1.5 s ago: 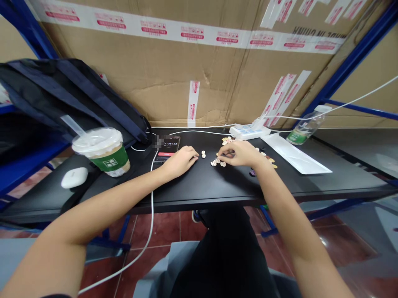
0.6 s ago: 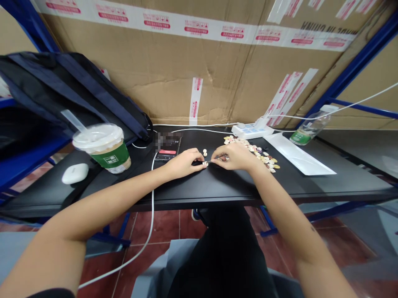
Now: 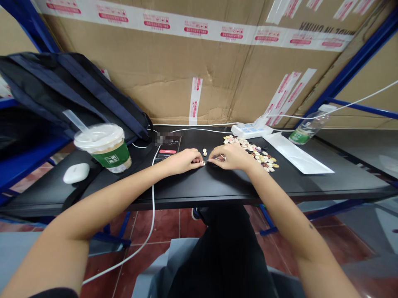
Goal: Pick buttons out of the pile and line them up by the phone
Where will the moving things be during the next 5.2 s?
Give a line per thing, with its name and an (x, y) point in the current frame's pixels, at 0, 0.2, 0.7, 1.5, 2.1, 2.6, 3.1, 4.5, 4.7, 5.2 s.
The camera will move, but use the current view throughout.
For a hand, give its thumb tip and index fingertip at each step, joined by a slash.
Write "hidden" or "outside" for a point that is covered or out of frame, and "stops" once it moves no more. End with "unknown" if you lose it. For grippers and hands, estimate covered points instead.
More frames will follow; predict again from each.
white patterned button: (203, 163) (203, 162) (206, 153) stops
white patterned button: hidden hidden (217, 160) (217, 160) (204, 162) (205, 157) stops
cream round button: hidden hidden hidden hidden hidden hidden (222, 157) (207, 160) (207, 157) (207, 157)
left hand: (205, 165)/(203, 165) (202, 165)/(201, 165) (196, 157)/(197, 158) (206, 165)/(212, 160) (204, 163)/(204, 163) (199, 161)/(200, 161) (201, 161)/(207, 160) (203, 163)/(203, 163) stops
right hand: (212, 160)/(211, 161) (212, 159)/(211, 161) (222, 152)/(221, 153) (224, 158)/(223, 159) (212, 158)/(211, 160) (219, 153)/(217, 154) (230, 155)/(230, 155) (215, 158)/(213, 159) (220, 153)/(220, 154) (232, 161)/(234, 160)

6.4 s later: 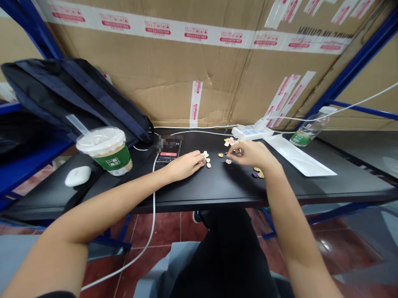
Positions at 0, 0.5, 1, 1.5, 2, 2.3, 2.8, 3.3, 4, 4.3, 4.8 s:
white round button: (229, 161) (229, 161) (229, 161) (212, 167) (208, 168) (208, 167) hidden hidden hidden hidden hidden
yellow button: (221, 155) (221, 155) (221, 155) (221, 155) (221, 155) (221, 155) (221, 155) (207, 170) stops
left hand: (204, 164)/(205, 166) (205, 168)/(211, 169) (205, 168)/(211, 168) (209, 174)/(207, 170) (208, 171)/(205, 170) (206, 169)/(206, 168) (206, 170)/(212, 171) (209, 173)/(205, 170) (205, 171)/(206, 170) stops

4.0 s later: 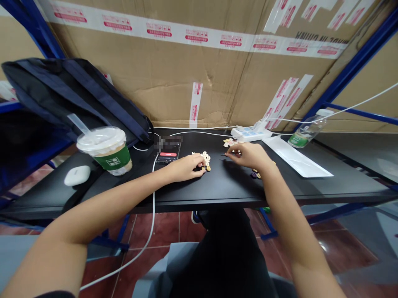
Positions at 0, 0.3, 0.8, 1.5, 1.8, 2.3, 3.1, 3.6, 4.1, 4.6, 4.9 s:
dark brown button: (226, 155) (226, 155) (226, 155) (211, 174) (210, 175) (210, 175) (209, 168) (208, 168) (219, 157) hidden hidden
left hand: (205, 171)/(205, 171) (204, 170)/(205, 171) (204, 171)/(206, 172) (211, 179)/(207, 177) (208, 177)/(208, 177) (204, 175)/(207, 174) (210, 168)/(207, 167) (211, 168)/(207, 168) (205, 169)/(204, 169) (205, 173)/(204, 171) (208, 170)/(206, 167)
right hand: (228, 155)/(229, 156) (235, 153)/(236, 153) (234, 153)/(235, 154) (217, 173)/(215, 173) (218, 168)/(217, 169) (225, 157)/(221, 154) (212, 171)/(210, 166) (212, 171)/(208, 166) (220, 158)/(218, 157) (212, 173)/(209, 174) (213, 172)/(208, 168)

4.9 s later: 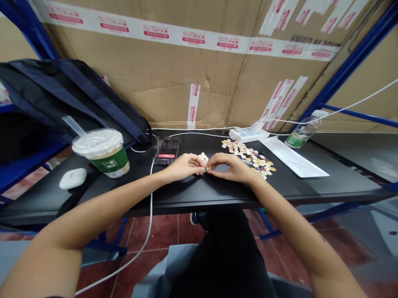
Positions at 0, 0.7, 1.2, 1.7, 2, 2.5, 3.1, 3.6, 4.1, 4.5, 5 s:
cream round button: hidden hidden hidden hidden hidden hidden hidden hidden (206, 160) (206, 164) (207, 170)
white round button: hidden hidden (204, 166) (203, 167) (208, 170) (205, 167) (205, 169) (208, 164) (219, 162) hidden hidden
yellow button: (207, 169) (210, 163) (217, 156) hidden hidden hidden hidden hidden (218, 156) hidden hidden
left hand: (206, 171)/(204, 169) (205, 164)/(206, 162) (200, 166)/(201, 166) (202, 168)/(201, 169) (202, 170)/(201, 169) (203, 171)/(203, 165) (206, 170)/(203, 164) (205, 164)/(204, 161) (199, 167)/(199, 168) (203, 172)/(204, 170) (203, 170)/(203, 166)
right hand: (211, 173)/(206, 169) (213, 167)/(209, 164) (219, 159)/(218, 159) (209, 172)/(204, 170) (211, 172)/(208, 172) (210, 170)/(206, 168) (208, 173)/(205, 171) (212, 167)/(210, 165) (221, 164)/(221, 163) (212, 170)/(207, 170) (212, 172)/(208, 169)

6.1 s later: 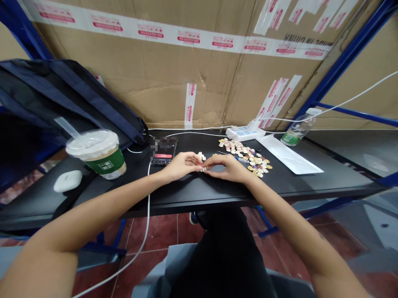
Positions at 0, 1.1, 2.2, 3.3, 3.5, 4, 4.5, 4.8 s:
white and pink button: hidden (203, 158) (203, 170) hidden hidden hidden hidden hidden
white and pink button: hidden hidden hidden (203, 160) (206, 168) (203, 170) stops
right hand: (207, 173)/(202, 170) (212, 165)/(206, 162) (208, 174)/(202, 171) (207, 168)/(204, 167) (210, 171)/(211, 175) (207, 174)/(204, 173) stops

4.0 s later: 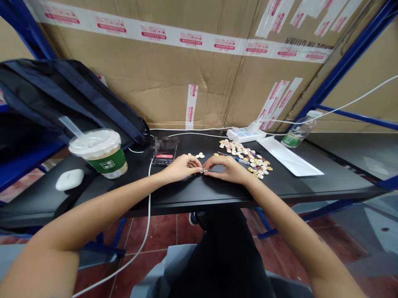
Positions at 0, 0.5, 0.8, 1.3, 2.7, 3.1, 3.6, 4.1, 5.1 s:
white and pink button: (204, 171) (204, 171) (204, 171) (210, 164) hidden hidden hidden hidden hidden
white and pink button: hidden hidden hidden hidden hidden (197, 155) (197, 155) (194, 154) (201, 165)
left hand: (204, 170)/(203, 170) (204, 170)/(204, 170) (205, 170)/(204, 170) (194, 161)/(195, 158) (203, 170)/(200, 165) (194, 160)/(197, 157) (194, 163)/(195, 162) (197, 166)/(196, 167) (201, 166)/(199, 161)
right hand: (207, 175)/(205, 173) (207, 175)/(205, 172) (207, 174)/(205, 172) (212, 167)/(211, 168) (207, 173)/(202, 171) (209, 166)/(205, 167) (202, 168)/(197, 159) (199, 162)/(193, 153) (204, 169)/(200, 166)

